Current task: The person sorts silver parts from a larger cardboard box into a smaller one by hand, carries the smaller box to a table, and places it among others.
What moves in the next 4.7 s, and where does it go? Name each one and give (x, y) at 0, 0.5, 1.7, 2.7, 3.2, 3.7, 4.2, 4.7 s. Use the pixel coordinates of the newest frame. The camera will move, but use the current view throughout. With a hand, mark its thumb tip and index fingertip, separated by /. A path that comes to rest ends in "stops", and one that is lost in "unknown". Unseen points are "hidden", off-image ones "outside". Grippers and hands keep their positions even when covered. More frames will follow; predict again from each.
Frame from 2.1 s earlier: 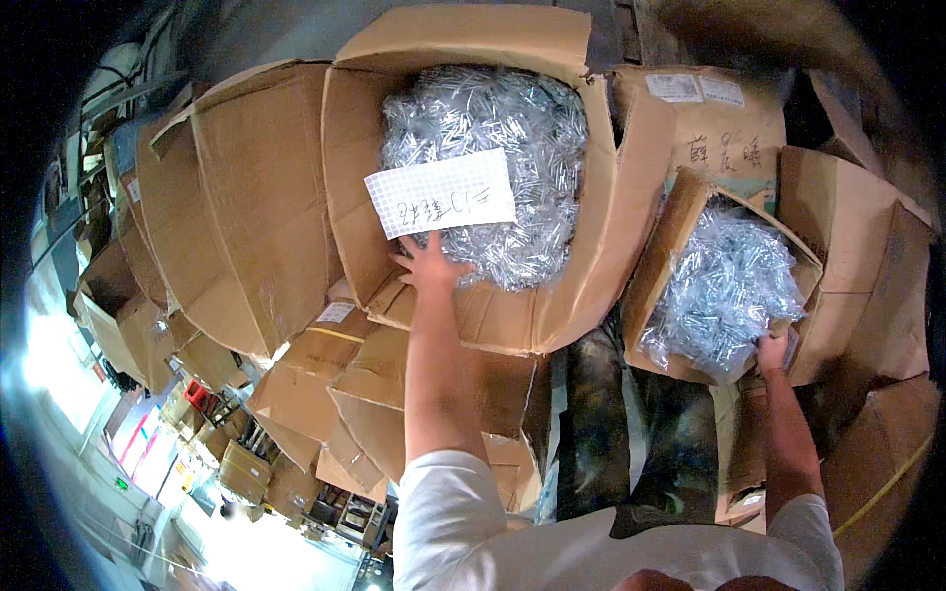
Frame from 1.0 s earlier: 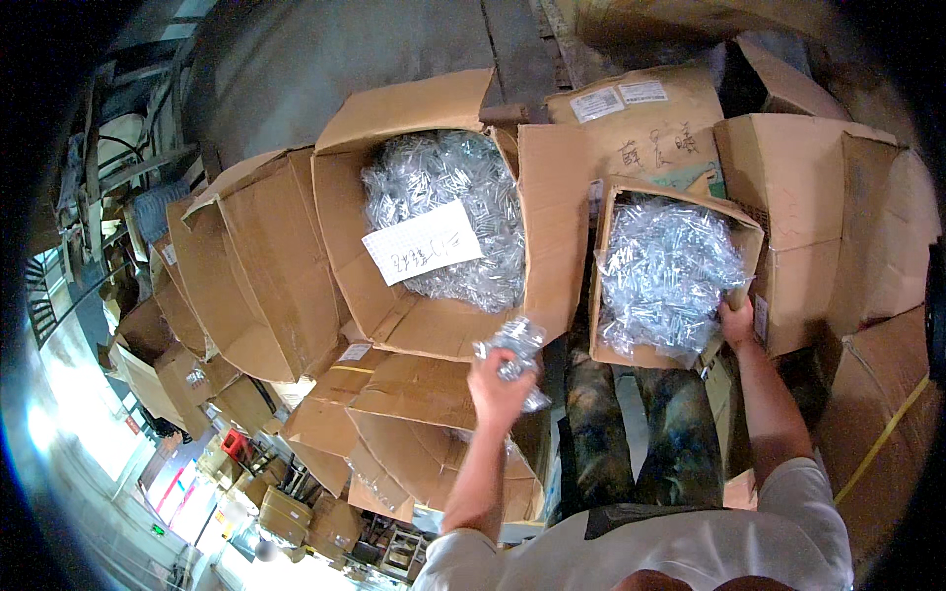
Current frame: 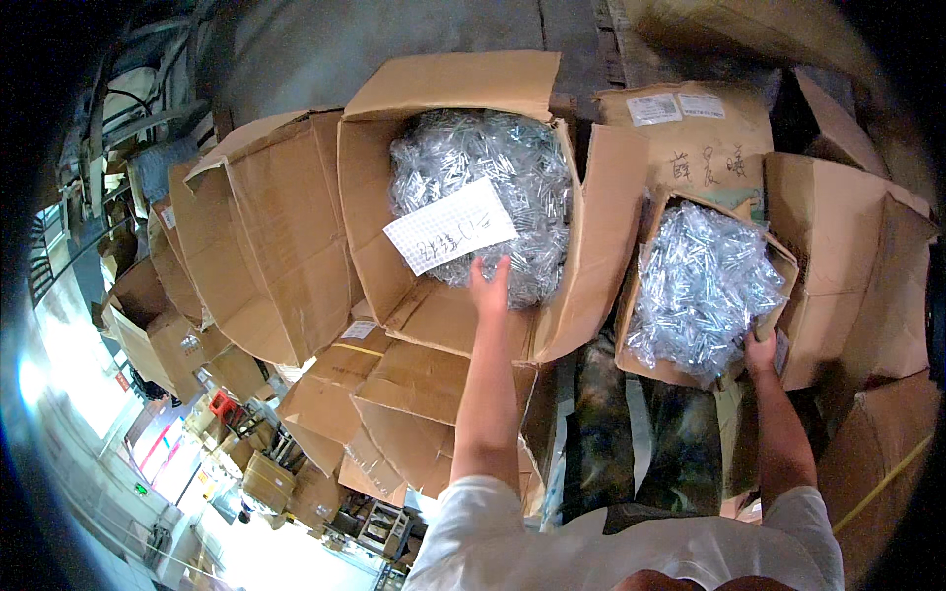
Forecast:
small cardboard box of silver parts: (705, 291) (716, 293) (698, 290) (678, 290) (684, 446) (672, 494) (659, 543) (659, 523)
white handwritten paper label: (449, 226) (458, 229) (492, 235) (492, 235) (492, 235) (492, 235) (492, 235) hidden
left hand: (509, 262)/(487, 258) (532, 237)/(480, 250) (692, 355)/(662, 317) (640, 231)/(660, 236) (608, 399)/(639, 406) (563, 505)/(595, 488) (600, 555)/(608, 541) (652, 541)/(649, 522)
right hand: (748, 331)/(755, 319) (756, 337)/(760, 326) (738, 327)/(749, 305) (751, 296)/(731, 287) (770, 400)/(750, 385) (763, 461)/(727, 450) (667, 554)/(649, 542) (623, 530)/(632, 525)

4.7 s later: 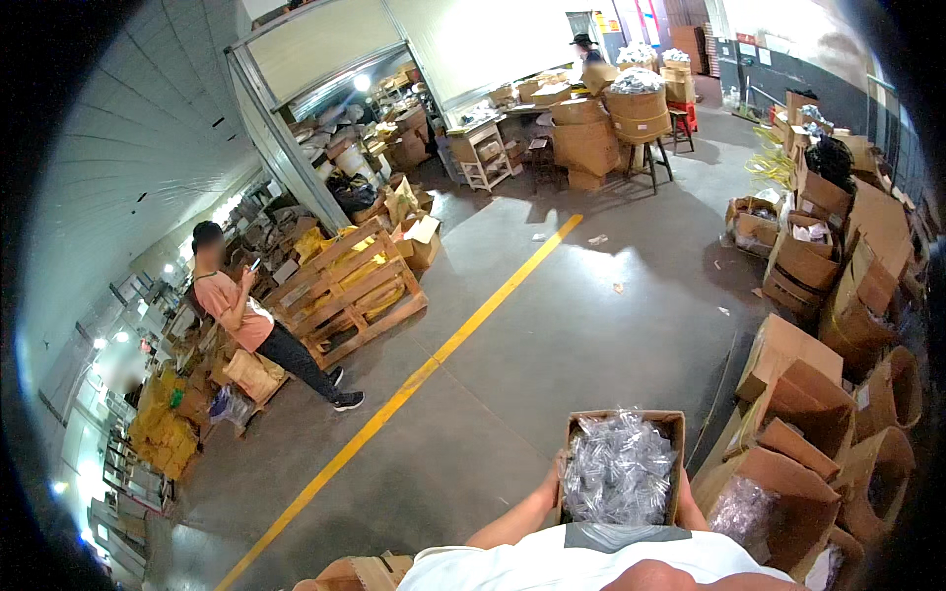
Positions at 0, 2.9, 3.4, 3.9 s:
small cardboard box of silver parts: (622, 468) (746, 126) (735, 94) (707, 78)
left hand: (568, 450)/(593, 456) (722, 133)/(736, 141) (718, 103)/(729, 108) (686, 90)/(696, 96)

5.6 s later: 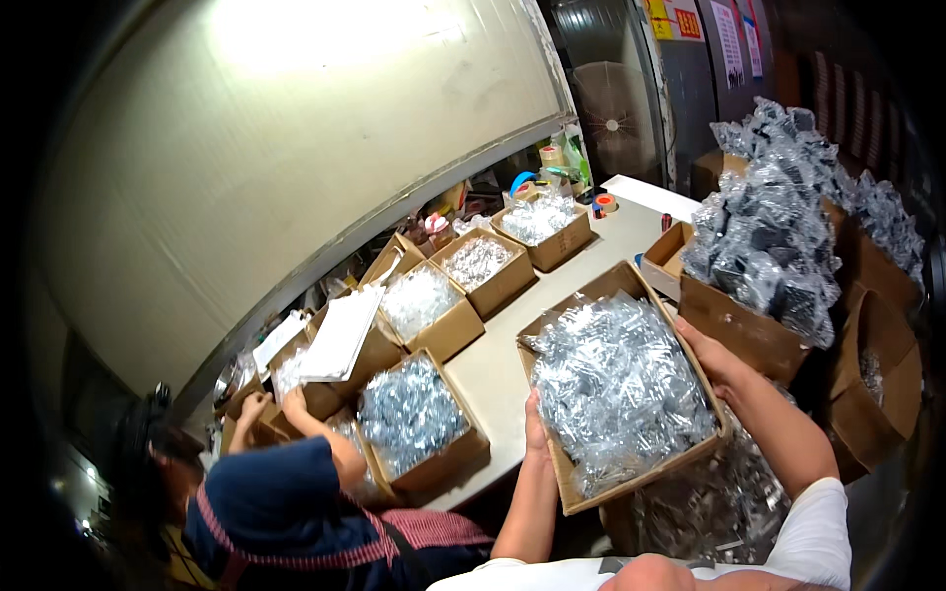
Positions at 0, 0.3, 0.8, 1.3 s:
small cardboard box of silver parts: (621, 384) (574, 314) (572, 309) (617, 328)
left hand: (535, 389)/(563, 374) (516, 341)/(531, 331) (532, 340)/(516, 345) (623, 464)/(613, 442)
right hand: (675, 322)/(657, 338) (605, 272)/(598, 291) (622, 310)/(628, 297) (822, 583)/(825, 585)

